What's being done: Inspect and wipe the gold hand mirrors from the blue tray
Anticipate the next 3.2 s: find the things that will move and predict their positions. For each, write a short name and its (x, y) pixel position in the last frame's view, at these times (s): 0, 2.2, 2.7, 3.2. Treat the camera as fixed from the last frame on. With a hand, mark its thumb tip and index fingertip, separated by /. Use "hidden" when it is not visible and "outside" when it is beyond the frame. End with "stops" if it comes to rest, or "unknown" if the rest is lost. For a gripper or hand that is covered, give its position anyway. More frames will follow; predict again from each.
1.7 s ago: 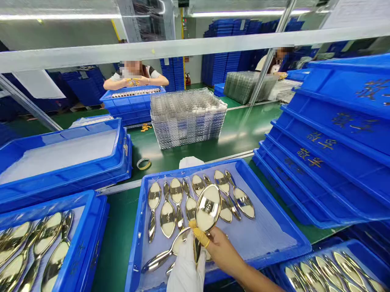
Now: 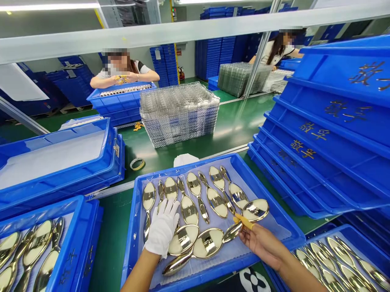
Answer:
gold hand mirror: (250, 215) (241, 222) (248, 227) (250, 227)
gold hand mirror: (181, 241) (187, 230) (185, 239) (184, 237)
right hand: (236, 220)/(237, 217) (180, 264)/(170, 253) (248, 217)/(240, 219) (250, 214)/(246, 220)

